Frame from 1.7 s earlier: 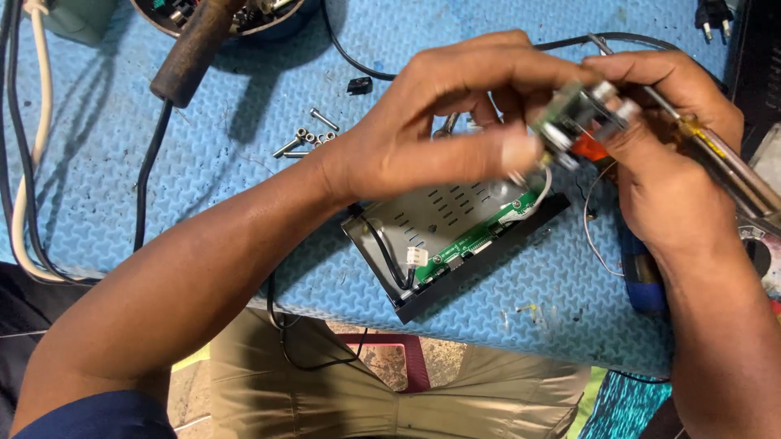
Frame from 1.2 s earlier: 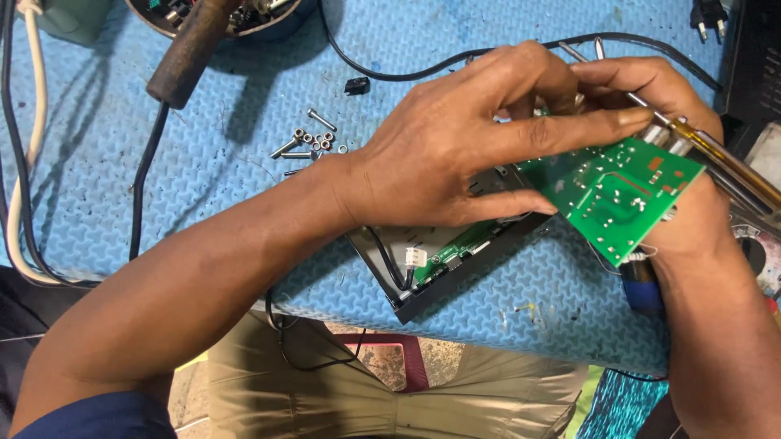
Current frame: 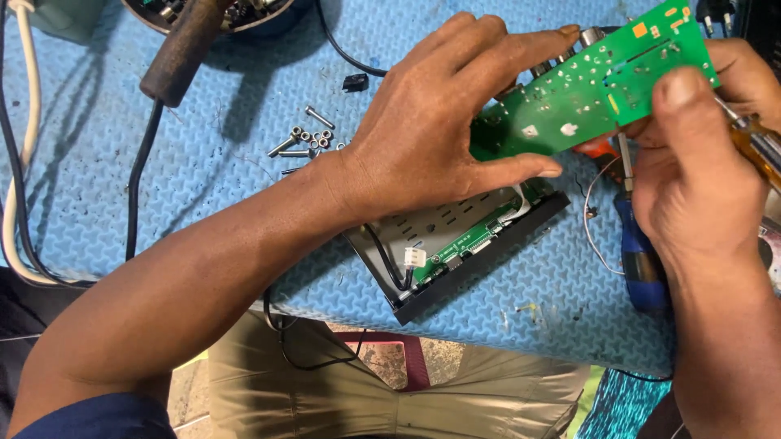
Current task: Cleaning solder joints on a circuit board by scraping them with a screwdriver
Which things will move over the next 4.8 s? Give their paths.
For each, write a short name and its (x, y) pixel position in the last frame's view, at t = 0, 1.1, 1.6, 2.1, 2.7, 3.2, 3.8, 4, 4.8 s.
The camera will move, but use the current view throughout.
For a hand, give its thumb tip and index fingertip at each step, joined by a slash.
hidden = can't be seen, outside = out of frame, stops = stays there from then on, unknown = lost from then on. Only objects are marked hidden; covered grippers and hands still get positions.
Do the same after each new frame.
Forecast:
green circuit board with sockets: (592, 88) (597, 101) (575, 88) (586, 87) (590, 95) (603, 92) stops
amber and black handled screwdriver: (742, 128) (778, 121) (757, 92) (765, 90) (773, 104) outside outside stops
left hand: (566, 173)/(570, 37) (562, 90)/outside unknown
right hand: (675, 79)/(664, 67) (706, 54)/(654, 84) (684, 32)/(638, 49) (681, 32)/(643, 50) (712, 39)/(654, 61) (723, 40)/(663, 53) (712, 48)/(654, 58) (721, 41)/(662, 49) (710, 46)/(657, 51)

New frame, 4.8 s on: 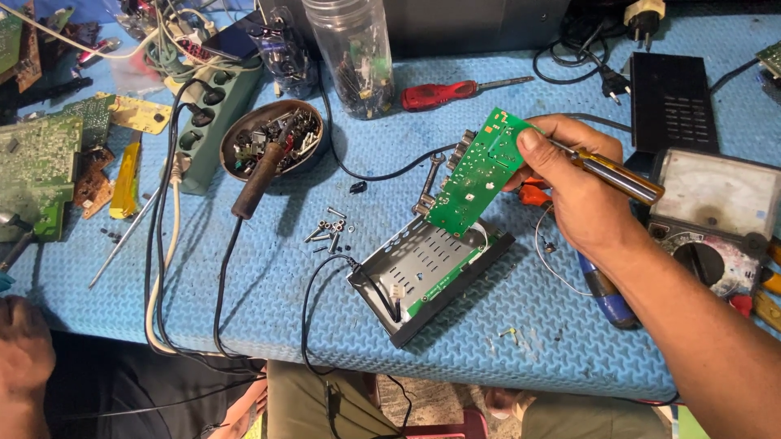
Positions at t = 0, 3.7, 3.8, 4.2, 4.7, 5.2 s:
green circuit board with sockets: (480, 172) (477, 172) (477, 171) (485, 171) (486, 159) (458, 160)
left hand: (24, 316)/(18, 309) (20, 375)/(27, 392) (492, 383)/(489, 362) (438, 126)/(455, 126) (445, 162)/(469, 129) (428, 157)/(439, 139)
right hand: (521, 137)/(507, 142) (519, 136)/(508, 144) (519, 134)/(505, 145) (535, 130)/(520, 129) (530, 126)/(520, 119) (542, 139)/(534, 102)

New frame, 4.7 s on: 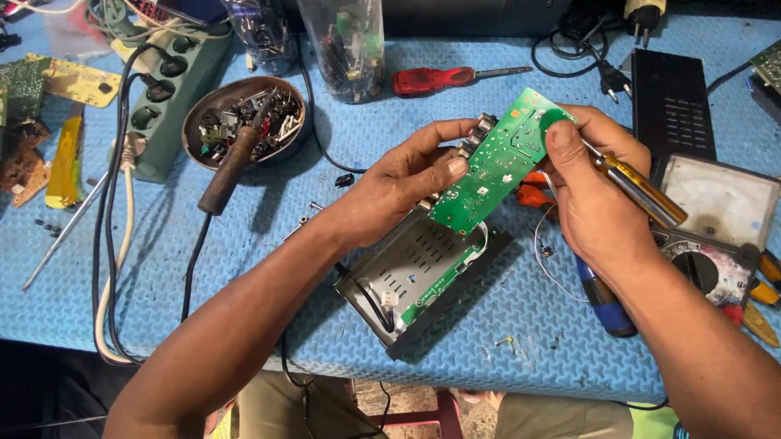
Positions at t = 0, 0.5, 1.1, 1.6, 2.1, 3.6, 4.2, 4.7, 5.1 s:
green circuit board with sockets: (502, 162) (468, 161) (474, 162) (476, 163) (479, 163) (477, 161) stops
amber and black handled screwdriver: (605, 162) (620, 185) (579, 191) (580, 174) (579, 163) (580, 169) (572, 176) (576, 175) (563, 193)
left hand: (459, 165)/(482, 126) (436, 157)/(447, 135) (438, 176)/(457, 135) (443, 174)/(462, 133) (445, 179)/(463, 133) (443, 173)/(462, 133) (444, 173)/(461, 130) (443, 173)/(461, 131) (442, 167)/(462, 128)
right hand: (555, 128)/(539, 118) (576, 147)/(566, 103) (493, 173)/(503, 168) (499, 166)/(502, 169) (497, 166)/(502, 166) (494, 162)/(506, 164) (484, 177)/(501, 172) (490, 171)/(505, 168) (479, 167)/(497, 176)

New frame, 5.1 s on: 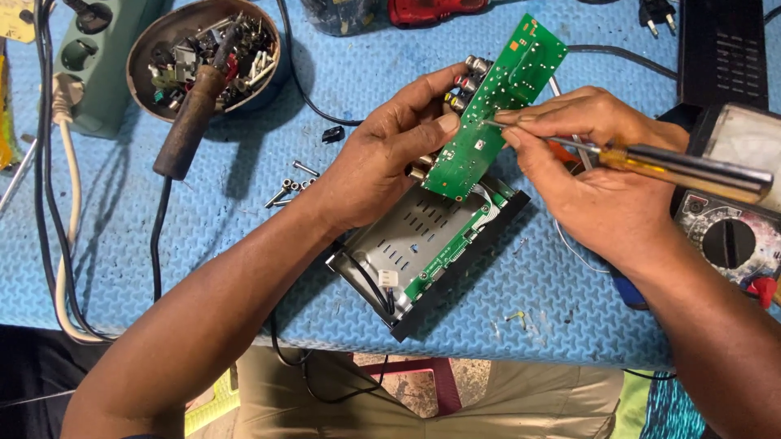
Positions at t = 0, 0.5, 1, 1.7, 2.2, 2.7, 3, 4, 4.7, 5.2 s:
amber and black handled screwdriver: (614, 155) (591, 184) (579, 190) (577, 189) (586, 184) (592, 189) (585, 188) (582, 189) (588, 185) (587, 194)
right hand: (503, 119)/(528, 132) (496, 129)/(509, 146) (493, 135)/(503, 155) (490, 136)/(497, 153) (499, 129)/(501, 141) (499, 130)/(504, 147) (496, 128)/(501, 143) (494, 136)/(498, 145) (493, 128)/(505, 142) (496, 133)/(507, 144)

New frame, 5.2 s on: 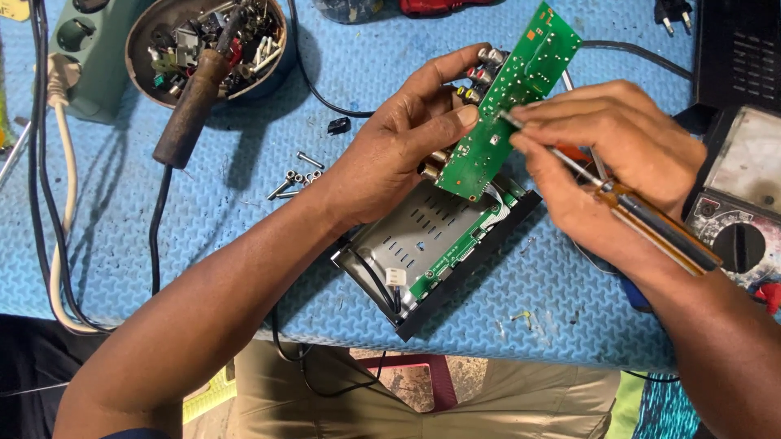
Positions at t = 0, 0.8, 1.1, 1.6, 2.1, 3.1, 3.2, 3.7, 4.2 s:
amber and black handled screwdriver: (608, 191) (602, 199) (592, 197) (585, 199) (587, 195) (582, 198) (580, 195) (587, 200) (587, 199)
right hand: (514, 125)/(526, 138) (507, 132)/(520, 147) (506, 132)/(518, 146) (495, 136)/(508, 147) (502, 134)/(513, 146) (496, 138)/(505, 149) (493, 141)/(503, 144) (504, 132)/(512, 148) (509, 133)/(515, 148)

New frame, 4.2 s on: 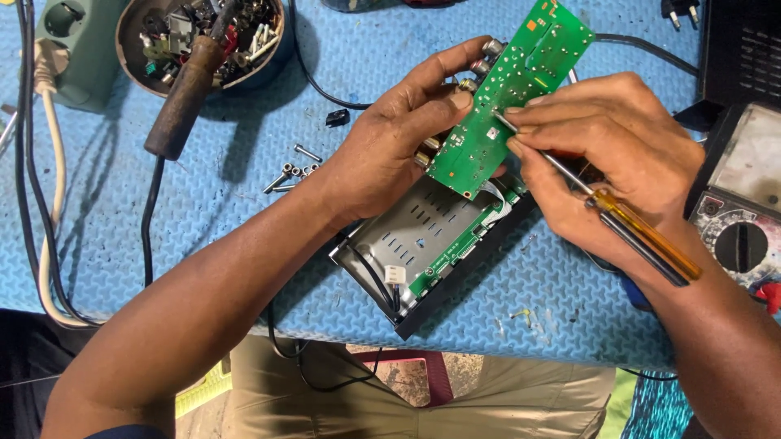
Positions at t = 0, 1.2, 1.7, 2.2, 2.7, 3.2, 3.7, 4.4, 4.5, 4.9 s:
green circuit board with sockets: (510, 98) (510, 97) (518, 93) (501, 90) (486, 79) (485, 87) (487, 87) stops
amber and black handled screwdriver: (596, 198) (597, 200) (679, 276) (659, 250) (637, 222) (571, 203) (554, 200) (553, 205) (569, 189) (548, 205)
left hand: (470, 98)/(493, 47) (468, 100)/(488, 48) (475, 101)/(503, 39) (459, 92)/(489, 29) (450, 79)/(480, 38) (447, 80)/(470, 53) stops
right hand: (516, 127)/(522, 143) (515, 121)/(526, 144) (583, 233)/(577, 182) unknown

